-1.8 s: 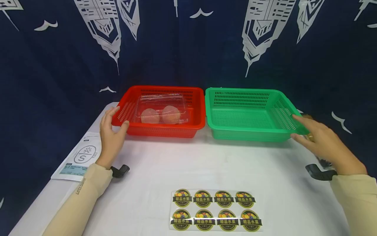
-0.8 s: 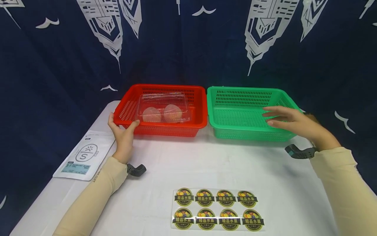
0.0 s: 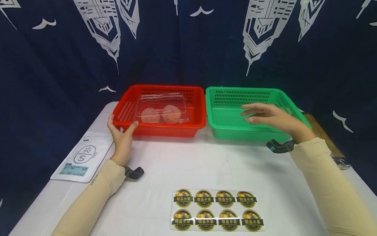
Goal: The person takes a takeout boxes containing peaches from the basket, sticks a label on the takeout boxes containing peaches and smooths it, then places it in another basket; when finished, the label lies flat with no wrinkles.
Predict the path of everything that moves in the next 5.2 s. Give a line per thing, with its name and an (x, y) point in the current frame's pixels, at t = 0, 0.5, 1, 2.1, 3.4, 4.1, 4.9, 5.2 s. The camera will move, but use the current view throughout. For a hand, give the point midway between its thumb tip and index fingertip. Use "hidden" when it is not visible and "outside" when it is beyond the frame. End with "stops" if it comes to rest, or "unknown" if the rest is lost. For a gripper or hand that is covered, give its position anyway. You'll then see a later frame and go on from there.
right hand: (249, 114) (239, 111) (225, 105) (205, 96) (187, 93) (184, 102) (183, 104) (180, 104)

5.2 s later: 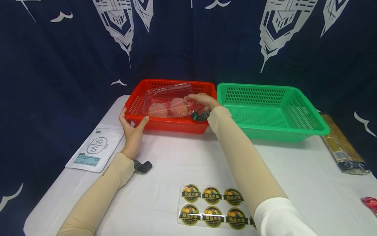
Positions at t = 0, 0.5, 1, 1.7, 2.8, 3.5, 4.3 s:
clear plastic takeout box with two peaches: (169, 102) (169, 101) (169, 101) (172, 93) (181, 94) (196, 105) (211, 125)
right hand: (191, 100) (196, 93) (193, 90) (199, 86) (214, 87) (232, 98) (251, 118)

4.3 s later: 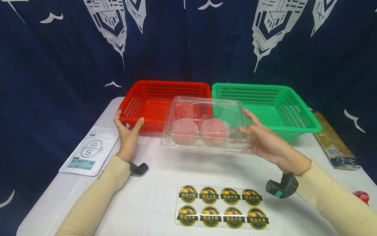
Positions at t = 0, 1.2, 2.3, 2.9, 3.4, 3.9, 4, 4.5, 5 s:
clear plastic takeout box with two peaches: (206, 125) (218, 154) (221, 153) stops
left hand: (135, 113) (135, 113) (136, 113) (135, 113) (135, 113) (147, 109) (153, 110) (182, 137) (192, 171)
right hand: (246, 117) (259, 145) (257, 148) (257, 146) (257, 147) (260, 142) (260, 142) (248, 150) (225, 178)

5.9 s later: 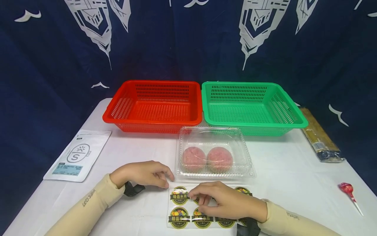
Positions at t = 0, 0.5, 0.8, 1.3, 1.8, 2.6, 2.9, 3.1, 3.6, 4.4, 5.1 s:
round black and gold fruit label: (180, 195) (182, 193) (183, 195) (184, 197) (184, 198) (188, 201) (190, 200) (194, 193) (203, 180) (212, 156) (212, 146)
left hand: (174, 186) (178, 188) (180, 191) (185, 193) (186, 193) (185, 194) (182, 189) (179, 185) (177, 161) (194, 143) (205, 146)
right hand: (197, 204) (196, 199) (194, 194) (193, 192) (192, 194) (199, 200) (201, 199) (205, 193) (215, 179) (222, 155) (221, 145)

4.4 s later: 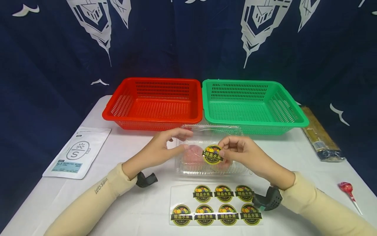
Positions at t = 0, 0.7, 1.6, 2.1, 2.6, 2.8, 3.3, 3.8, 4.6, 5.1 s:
round black and gold fruit label: (213, 155) (212, 144) (214, 138) (213, 141) stops
left hand: (195, 141) (206, 144) (209, 139) (209, 140) (207, 141) (208, 141) (209, 142) (211, 144) (187, 131) (183, 138)
right hand: (223, 154) (221, 144) (225, 138) (225, 140) (224, 141) (224, 141) (220, 144) (220, 143) (251, 120) (291, 101)

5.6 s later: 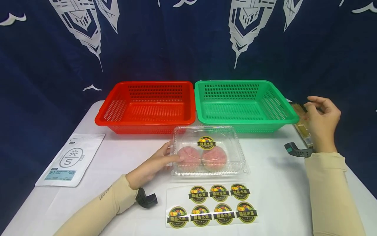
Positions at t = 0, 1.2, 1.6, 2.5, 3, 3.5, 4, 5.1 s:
clear plastic takeout box with two peaches: (207, 151) (208, 153) (213, 158) (217, 152) (221, 131) (230, 112) (236, 102) (241, 95)
round black and gold fruit label: (206, 143) (208, 145) (213, 151) (215, 141) (219, 121) (226, 100) (233, 90) (239, 85)
left hand: (183, 149) (183, 151) (184, 152) (184, 142) (184, 123) (193, 105) (203, 95) (217, 89)
right hand: (311, 100) (290, 111) stops

